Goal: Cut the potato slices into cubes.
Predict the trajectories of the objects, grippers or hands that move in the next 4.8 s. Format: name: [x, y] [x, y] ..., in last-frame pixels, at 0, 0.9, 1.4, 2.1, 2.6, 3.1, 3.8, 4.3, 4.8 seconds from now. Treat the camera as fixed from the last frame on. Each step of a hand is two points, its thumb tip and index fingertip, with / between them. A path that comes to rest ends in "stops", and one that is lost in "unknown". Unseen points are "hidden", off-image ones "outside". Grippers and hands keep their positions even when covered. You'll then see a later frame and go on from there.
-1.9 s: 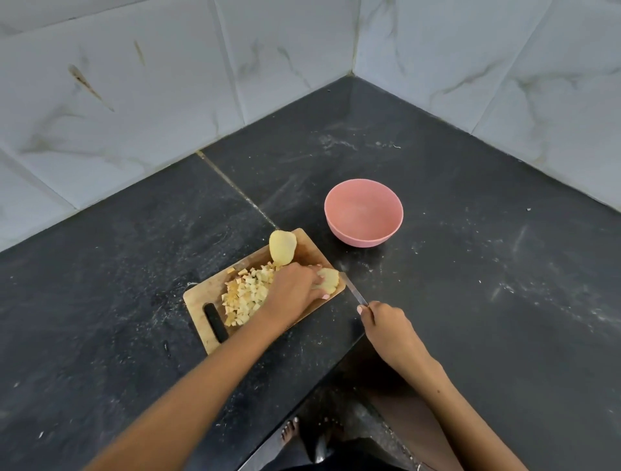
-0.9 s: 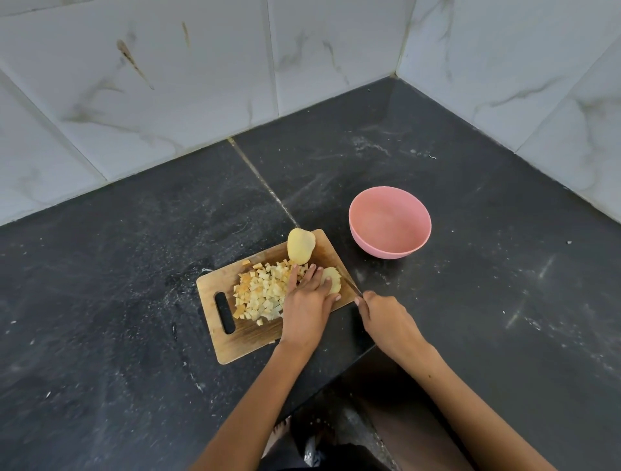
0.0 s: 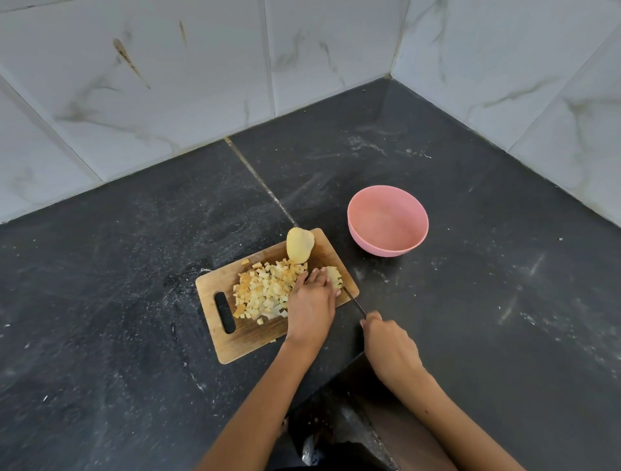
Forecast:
knife with yellow handle: [364, 314] [348, 300] [361, 309] [346, 303] [359, 309] [335, 295] [351, 311] [330, 297] [359, 331]
left hand: [332, 290]/[326, 276] [327, 295]/[323, 291] [324, 299]/[322, 294] [325, 299]/[324, 298] [320, 301]/[321, 300] [320, 302]/[321, 305] stops
right hand: [362, 318]/[368, 324] [354, 314]/[356, 306] [357, 313]/[365, 327] [350, 312]/[354, 313] [356, 313]/[361, 326] [338, 302]/[341, 300] [347, 311]/[351, 324] [335, 307]/[340, 300] [355, 336]/[365, 345]

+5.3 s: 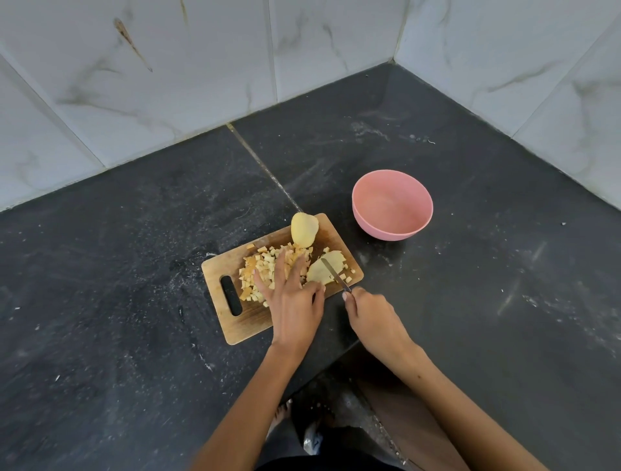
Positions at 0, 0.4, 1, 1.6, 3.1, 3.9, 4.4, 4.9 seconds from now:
knife with yellow handle: [347, 288] [332, 284] [354, 312] [332, 292] [326, 295] [340, 309] [329, 303] [343, 320]
right hand: [343, 291]/[347, 302] [332, 290]/[338, 293] [351, 314]/[360, 325] [332, 296]/[338, 300] [328, 306]/[331, 306] [336, 311]/[340, 325] [328, 309]/[333, 311] [343, 327]/[350, 333]

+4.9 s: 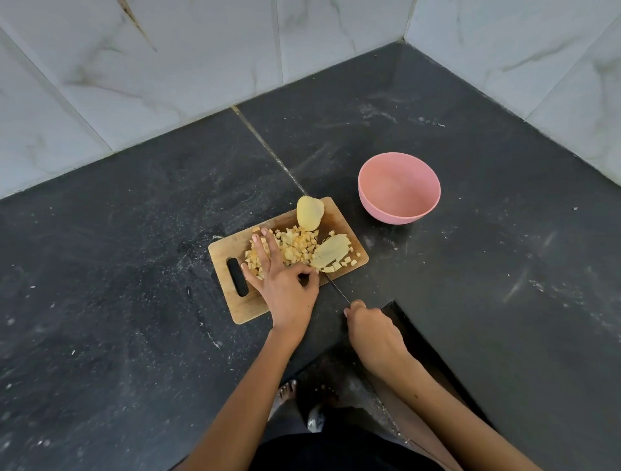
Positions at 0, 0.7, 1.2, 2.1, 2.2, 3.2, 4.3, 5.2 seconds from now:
knife with yellow handle: [347, 302] [353, 236] [355, 219] [344, 228] [340, 225] [356, 238] [347, 219] [352, 213]
thick oval potato slice: [310, 213] [310, 213] [310, 213] [310, 213] [310, 213] [310, 213] [307, 195] [301, 228]
left hand: [313, 269]/[314, 274] [302, 253]/[301, 246] [324, 268]/[321, 269] [298, 262]/[300, 256] [299, 263]/[300, 257] [295, 255]/[297, 249] [306, 190]/[302, 183] [290, 231]/[291, 224]
right hand: [347, 308]/[354, 315] [337, 264]/[349, 242] [349, 233]/[350, 229] [334, 255]/[338, 244] [332, 248]/[332, 237] [347, 255]/[348, 251] [340, 232]/[337, 225] [330, 226]/[334, 221]

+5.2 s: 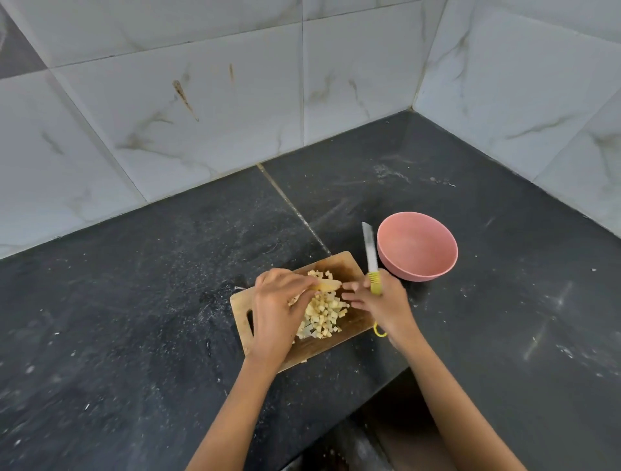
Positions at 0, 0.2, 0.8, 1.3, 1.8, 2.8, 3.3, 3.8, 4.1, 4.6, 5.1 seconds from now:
knife with yellow handle: [374, 271] [400, 280] [390, 294] [391, 297] [388, 303] [395, 327] [387, 308] [375, 304] [387, 334] [400, 330] [368, 299]
thick oval potato slice: [325, 286] [358, 292] [363, 298] [358, 299] [360, 298] [361, 297] [361, 298] [359, 298] [360, 297] [360, 298] [356, 296]
left hand: [314, 288]/[316, 281] [348, 294]/[352, 288] [337, 306]/[336, 307] [287, 295]/[294, 282] [372, 303]/[362, 289] [371, 300]/[361, 289] [369, 307]/[363, 289] [359, 321]/[357, 311] [363, 310]/[356, 298] [361, 312]/[355, 303] [352, 316]/[355, 311]
right hand: [351, 283]/[355, 278] [378, 290]/[383, 292] [377, 306]/[384, 296] [382, 301]/[385, 308] [384, 305]/[385, 307] [398, 333]/[401, 336] [386, 312]/[387, 316] [376, 316]/[378, 306] [391, 341]/[393, 345] [395, 331]/[398, 348] [369, 312]/[370, 305]

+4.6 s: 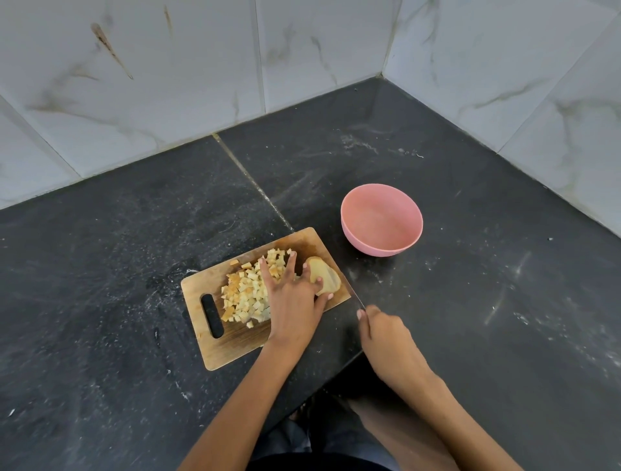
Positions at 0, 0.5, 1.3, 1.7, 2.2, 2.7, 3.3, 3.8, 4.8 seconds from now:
knife with yellow handle: [363, 307] [331, 277] [363, 314] [328, 281] [341, 303] [350, 300] [323, 279] [358, 330] [326, 290]
left hand: [324, 290]/[318, 281] [315, 295]/[318, 290] [320, 296]/[317, 289] [314, 296]/[319, 289] [320, 295]/[319, 291] [320, 296]/[319, 292] [313, 297]/[317, 291] [317, 296]/[318, 292] [312, 291]/[314, 290]
right hand: [357, 309]/[361, 325] [333, 290]/[334, 283] [358, 315]/[365, 334] [328, 289]/[328, 292] [344, 309]/[348, 311] [348, 302]/[352, 315] [327, 290]/[326, 288] [356, 333]/[364, 343] [330, 302]/[330, 294]

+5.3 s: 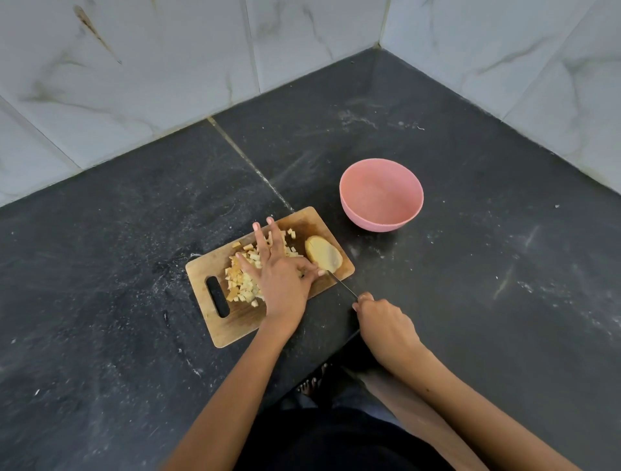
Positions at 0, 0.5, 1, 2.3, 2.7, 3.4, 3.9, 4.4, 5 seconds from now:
knife with yellow handle: [356, 297] [378, 295] [373, 284] [351, 259] [351, 251] [336, 251] [359, 278] [332, 250] [357, 286]
thick oval potato slice: [323, 254] [325, 260] [329, 257] [321, 246] stops
left hand: [315, 269]/[315, 268] [322, 271]/[342, 249] [330, 263]/[331, 243] [321, 260]/[317, 247] [327, 250]/[327, 224] [323, 242]/[319, 224] [328, 244]/[322, 225] [320, 247]/[318, 234] [321, 257]/[318, 247]
right hand: [357, 300]/[365, 305] [377, 297]/[387, 320] [369, 285]/[377, 307] [347, 260]/[353, 269] [348, 253]/[355, 259] [341, 266]/[344, 254] [356, 281]/[363, 292] [337, 263]/[340, 258] [354, 291]/[362, 301]

